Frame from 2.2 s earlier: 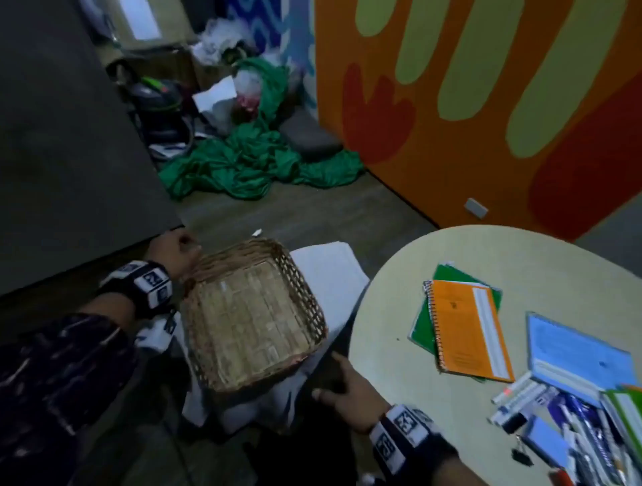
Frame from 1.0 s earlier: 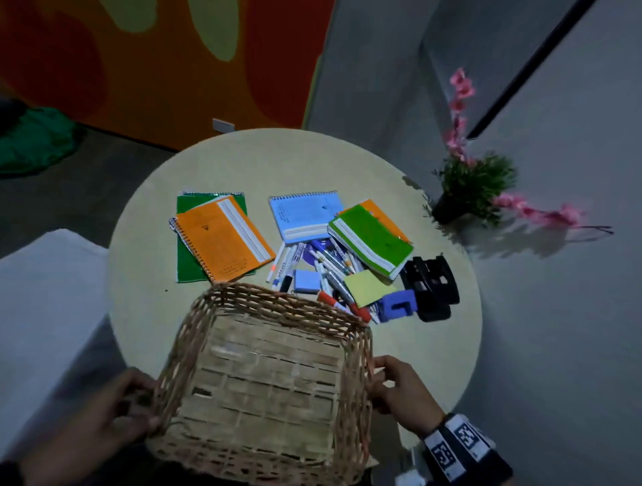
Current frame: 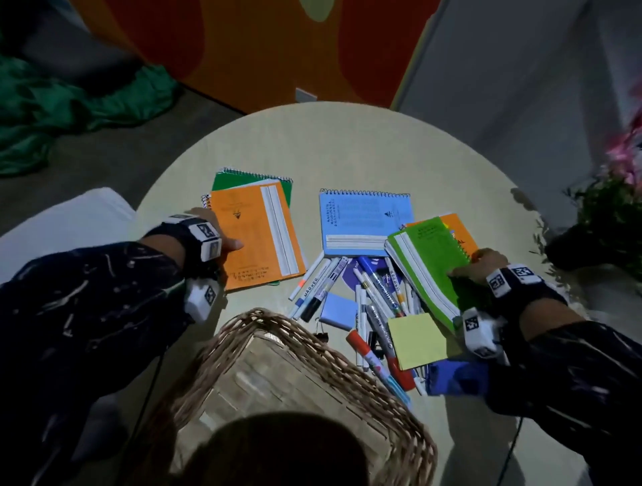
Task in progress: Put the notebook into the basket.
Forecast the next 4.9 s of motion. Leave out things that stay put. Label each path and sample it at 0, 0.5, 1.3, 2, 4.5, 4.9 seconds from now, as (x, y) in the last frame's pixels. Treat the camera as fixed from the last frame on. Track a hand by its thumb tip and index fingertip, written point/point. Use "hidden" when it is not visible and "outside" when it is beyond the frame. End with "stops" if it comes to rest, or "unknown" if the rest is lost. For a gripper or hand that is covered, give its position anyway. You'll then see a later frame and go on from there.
orange notebook with white stripe: (255, 234) (260, 231) (242, 240) outside outside hidden
light green notebook with white stripe: (433, 271) (460, 260) outside outside outside outside
dark green notebook: (251, 182) (251, 182) (251, 182) (251, 182) (221, 210) (262, 434)
orange JF Spiral notebook: (459, 233) (459, 233) (459, 233) (459, 233) (505, 247) (428, 369)
left hand: (248, 248)/(223, 242) (239, 236)/(216, 236) (183, 195)/(175, 200) (216, 472)/(242, 430) (174, 245)/(190, 226) outside/(219, 430)
right hand: (445, 274)/(476, 262) (486, 250)/(499, 246) outside outside/(395, 467) (554, 286)/(556, 274) (506, 471)/(506, 419)

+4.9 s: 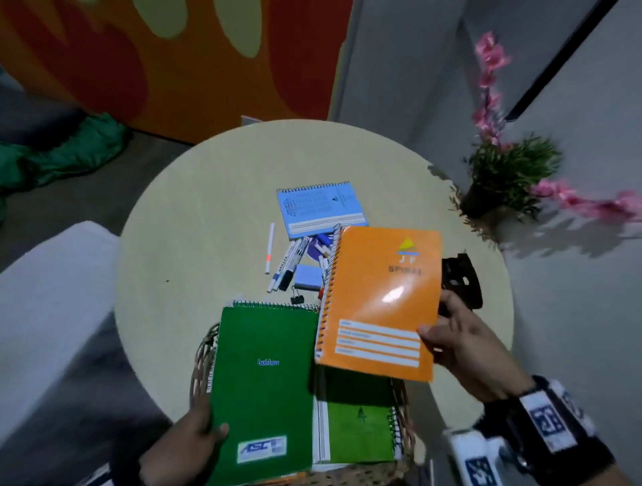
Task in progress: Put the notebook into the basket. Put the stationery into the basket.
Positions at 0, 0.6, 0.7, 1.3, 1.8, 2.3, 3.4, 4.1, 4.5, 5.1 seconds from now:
dark green notebook: (266, 391) (265, 482) stops
orange JF Spiral notebook: (381, 301) (343, 388) stops
blue notebook: (322, 209) (322, 209) (322, 209) (319, 206) (326, 142) (276, 337) (264, 396) stops
large black hole punch: (460, 281) (460, 281) (460, 281) (460, 281) (460, 281) (460, 281) (449, 284) (439, 276) (344, 351) (349, 358)
small blue sticky note pad: (308, 278) (308, 278) (308, 278) (308, 278) (308, 278) hidden hidden (289, 284) (256, 384) (254, 385)
left hand: (239, 413)/(230, 370) (207, 430)/(156, 437) (231, 328)/(203, 340) (299, 200)/(293, 210) (289, 170)/(280, 179) (241, 388)/(212, 408) (330, 298)/(318, 286) (296, 303)/(297, 268) (236, 413)/(257, 388) (234, 435)/(246, 370)
right hand: (423, 323)/(419, 295) (370, 347)/(389, 312) (361, 269)/(379, 248) (348, 211)/(358, 217) (370, 166)/(365, 149) (324, 284)/(306, 273) (440, 292)/(446, 269) (460, 304)/(445, 266) (369, 369)/(338, 363) (407, 320)/(394, 292)

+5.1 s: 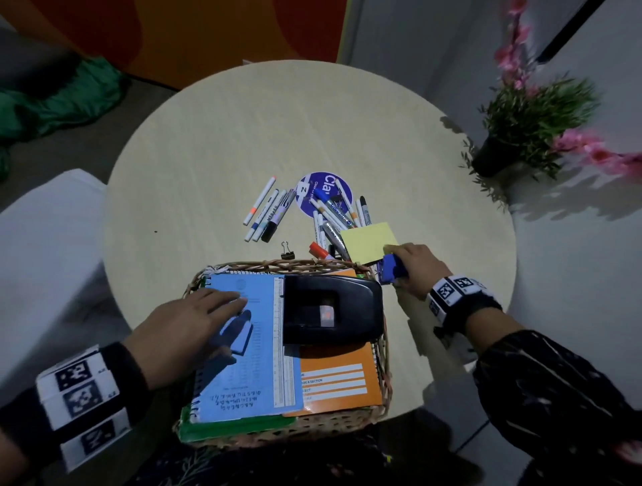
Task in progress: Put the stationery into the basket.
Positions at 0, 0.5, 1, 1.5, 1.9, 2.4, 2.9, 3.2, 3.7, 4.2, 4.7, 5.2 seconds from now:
small blue hole punch: (393, 268) (390, 339) (324, 368) stops
yellow sticky note pad: (369, 243) (369, 243) (369, 243) (367, 242) (360, 240) (331, 343) (280, 389) (266, 385) stops
bunch of white markers: (269, 211) (271, 207) (282, 200) (285, 194) (281, 155) (240, 290) (254, 305) (273, 294) stops
bunch of red-capped markers: (324, 253) (324, 253) (324, 253) (324, 253) (324, 253) (324, 253) (324, 253) (324, 253) (324, 253) (344, 258) (342, 243) (227, 246)
bunch of blue and black markers: (334, 208) (334, 208) (334, 208) (334, 208) (334, 208) (334, 208) (334, 208) (334, 208) (334, 208) (336, 204) (340, 200) (332, 230)
left hand: (214, 379)/(229, 320) (265, 221)/(245, 194) (286, 220)/(275, 179) (271, 214)/(267, 201) (262, 183)/(264, 167) (249, 322)/(237, 272) (264, 316)/(242, 274) (253, 260)/(260, 244) (303, 226)/(328, 217) (332, 247)/(346, 232) (328, 221)/(329, 217) (216, 279)/(218, 275)
right hand: (400, 280)/(390, 251) (406, 364)/(406, 346) (341, 383)/(349, 380) (398, 254)/(372, 218) (368, 260)/(352, 217) (327, 327)/(323, 282) (273, 413)/(289, 350) (369, 229)/(380, 208) (341, 227)/(363, 199) (348, 224)/(354, 204) (349, 221)/(356, 206) (325, 255)/(322, 213)

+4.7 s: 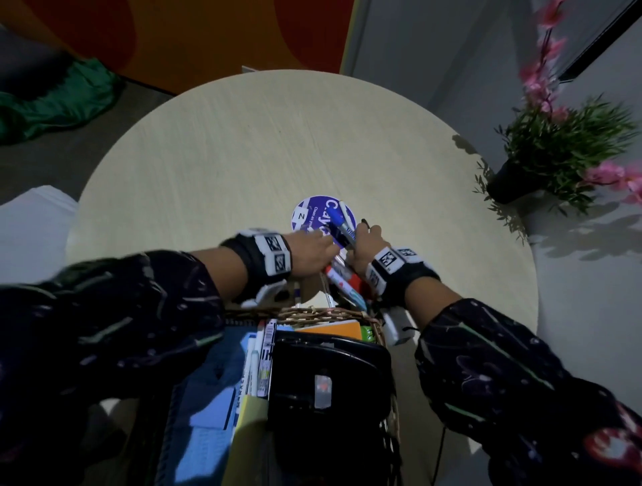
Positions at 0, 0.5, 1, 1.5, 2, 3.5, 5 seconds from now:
bunch of red-capped markers: (344, 284) (200, 309) (184, 409) (194, 420) (201, 409) stops
bunch of blue and black markers: (342, 230) (331, 300) (201, 430) (232, 407) (241, 389) stops
white pen with binder clip: (303, 273) (303, 273) (303, 273) (303, 273) (303, 273) (287, 239) (224, 423)
pair of thin white pens: hidden (329, 295) (329, 295) (329, 295) (329, 295) (336, 279) (245, 398)
left hand: (328, 259)/(330, 252) (181, 365)/(187, 349) (190, 469)/(194, 403) outside/(196, 436) (267, 268)/(283, 250) (274, 252)/(269, 247) (188, 395)/(191, 395)
right hand: (352, 254)/(359, 237) (324, 324)/(322, 268) (185, 457)/(206, 371) (223, 462)/(229, 355) (395, 321)/(385, 291) (337, 306)/(334, 280) (226, 434)/(225, 405)

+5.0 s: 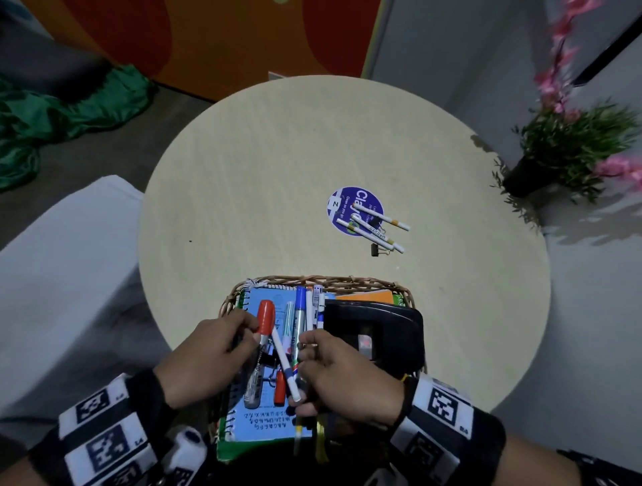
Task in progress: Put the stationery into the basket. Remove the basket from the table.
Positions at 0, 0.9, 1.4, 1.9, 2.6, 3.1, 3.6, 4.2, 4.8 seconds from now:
wicker basket: (319, 366) (319, 366) (319, 366) (319, 366) (319, 366) (319, 366) (319, 366) (316, 358) (302, 336)
bunch of thin white pens: (368, 234) (370, 210) (373, 226) (369, 236) (358, 187) (281, 326) (288, 382) stops
white pen with binder clip: (381, 217) (385, 216) (371, 214) (385, 220) (438, 232) (331, 336) (307, 337) hidden hidden
left hand: (261, 333)/(264, 333) (384, 254)/(377, 230) (370, 240)/(371, 224) (354, 236)/(352, 229) (338, 208)/(336, 202) (276, 339)/(276, 329) (258, 353)/(259, 338) (229, 372)/(235, 352) (198, 345)/(214, 321)
right hand: (297, 358)/(291, 341) (383, 225)/(380, 212) (384, 228)/(384, 219) (393, 232)/(392, 233) (435, 248)/(429, 241) (324, 355)/(315, 343) (306, 381)/(304, 343) (428, 379)/(428, 354) (398, 352)/(396, 334)

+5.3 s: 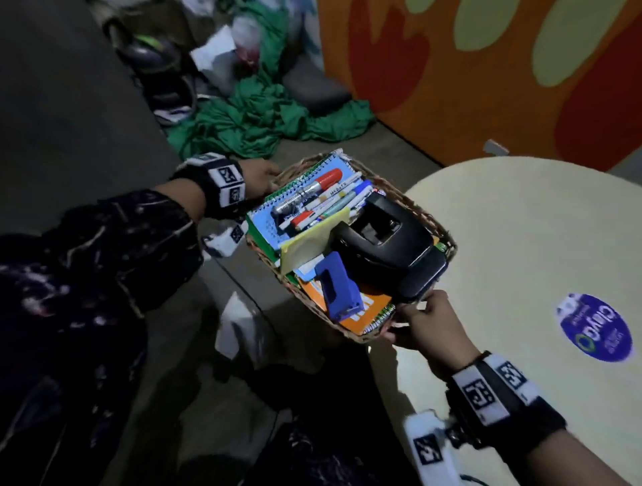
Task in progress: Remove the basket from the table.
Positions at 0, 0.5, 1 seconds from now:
wicker basket: (348, 246) (293, 245) (293, 258)
left hand: (278, 188)/(279, 182) (223, 188)/(241, 178) (238, 198)/(251, 192)
right hand: (399, 309)/(403, 301) (305, 291)/(315, 283) (304, 304)/(317, 294)

